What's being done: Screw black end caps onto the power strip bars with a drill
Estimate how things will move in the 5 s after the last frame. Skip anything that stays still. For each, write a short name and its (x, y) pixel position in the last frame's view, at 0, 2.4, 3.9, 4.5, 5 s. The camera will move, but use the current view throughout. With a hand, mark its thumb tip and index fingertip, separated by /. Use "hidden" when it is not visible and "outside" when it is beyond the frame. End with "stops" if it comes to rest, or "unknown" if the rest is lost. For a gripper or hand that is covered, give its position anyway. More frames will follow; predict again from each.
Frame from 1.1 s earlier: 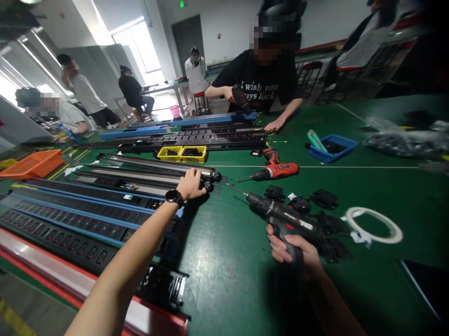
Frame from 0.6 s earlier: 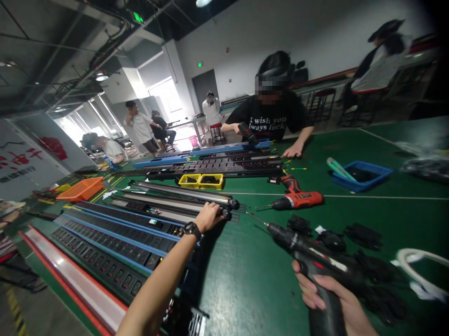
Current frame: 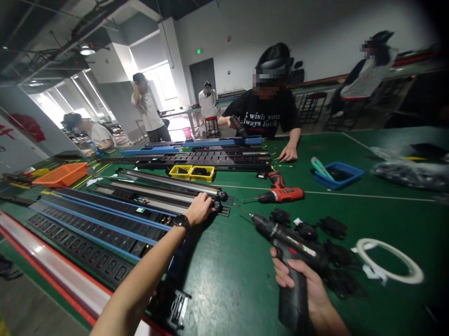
black cordless drill: (290, 252) (277, 241) (261, 224) (261, 217) (259, 219)
right hand: (287, 259)/(276, 253) (276, 248)/(265, 245) (262, 229)/(253, 229) (261, 220)/(263, 221) (259, 223)/(254, 221)

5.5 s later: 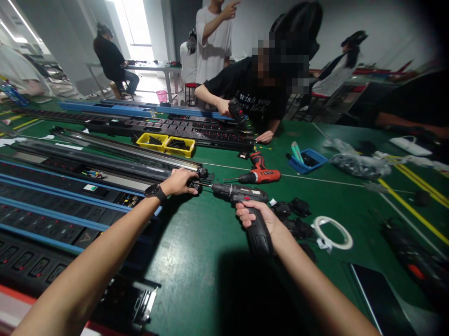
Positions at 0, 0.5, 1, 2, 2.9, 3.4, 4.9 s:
black cordless drill: (246, 200) (245, 201) (245, 201) (245, 201) (245, 197) (247, 197) outside
black end cap: (196, 187) (196, 187) (196, 187) (195, 187) (196, 187) (196, 187) (255, 217)
grey-edged power strip bar: (105, 172) (106, 171) (106, 171) (110, 171) (112, 169) (112, 169) (80, 185)
left hand: (197, 192)/(198, 178) (196, 192)/(198, 178) (196, 192)/(198, 179) (198, 191)/(199, 181) (198, 190)/(197, 180) (198, 190)/(197, 179) (289, 247)/(286, 234)

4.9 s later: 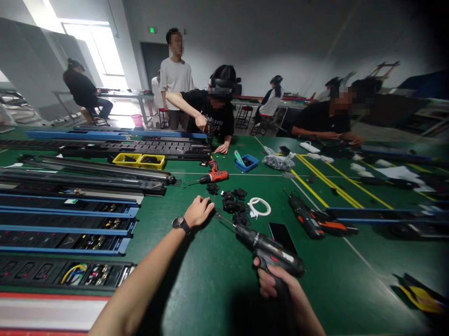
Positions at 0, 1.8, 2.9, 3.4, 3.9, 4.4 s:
black cordless drill: (270, 257) hidden hidden hidden (239, 238) (195, 202)
left hand: (216, 210)/(218, 205) (158, 193)/(160, 186) (151, 180)/(151, 181) (150, 178)/(150, 179) (162, 182)/(162, 181) (162, 182)/(161, 183)

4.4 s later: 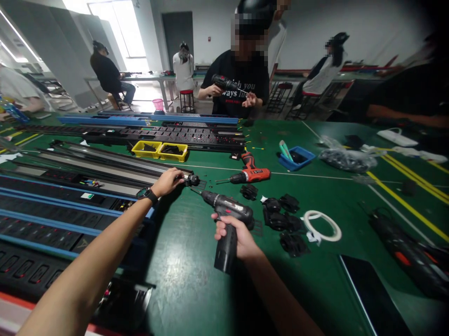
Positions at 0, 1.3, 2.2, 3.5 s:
black cordless drill: (229, 215) (234, 207) hidden (236, 207)
right hand: (222, 217)/(216, 215) (231, 208)/(225, 207) unknown

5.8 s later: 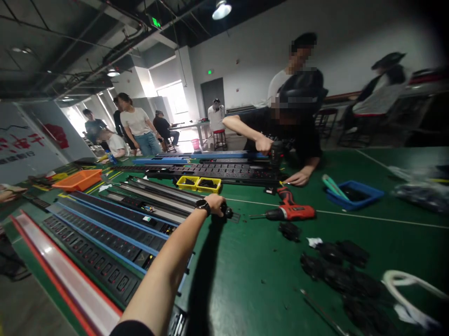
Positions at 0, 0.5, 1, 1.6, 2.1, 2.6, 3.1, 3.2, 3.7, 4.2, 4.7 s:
black cordless drill: hidden hidden hidden (278, 227) (274, 227) (274, 228) (273, 227) (273, 227) (272, 229) (273, 228) (296, 238)
black and grey power strip bar: (173, 194) (171, 193) (170, 193) (168, 195) (167, 193) (167, 193) (167, 193) (166, 193) stops
left hand: (222, 216)/(223, 209) (222, 214)/(224, 203) (223, 214)/(222, 206) (227, 217)/(227, 200) (226, 214)/(228, 201) (227, 215)/(229, 202) (227, 214)/(229, 203) (227, 214)/(229, 203) (226, 214)/(228, 203) (229, 215)/(229, 205) (236, 216)/(235, 205)

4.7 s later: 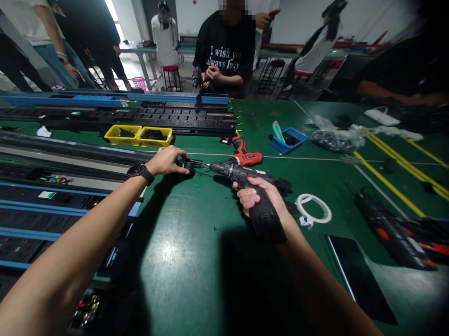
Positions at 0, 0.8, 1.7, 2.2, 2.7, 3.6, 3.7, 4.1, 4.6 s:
black cordless drill: (253, 187) outside outside outside outside outside outside outside outside
black end cap: (188, 165) (239, 225) (244, 221) stops
left hand: (189, 171)/(188, 158) (242, 217)/(235, 221) (211, 319)/(206, 279) outside/(195, 325) outside outside outside outside outside
right hand: (250, 181)/(241, 182) outside outside outside outside outside outside outside outside

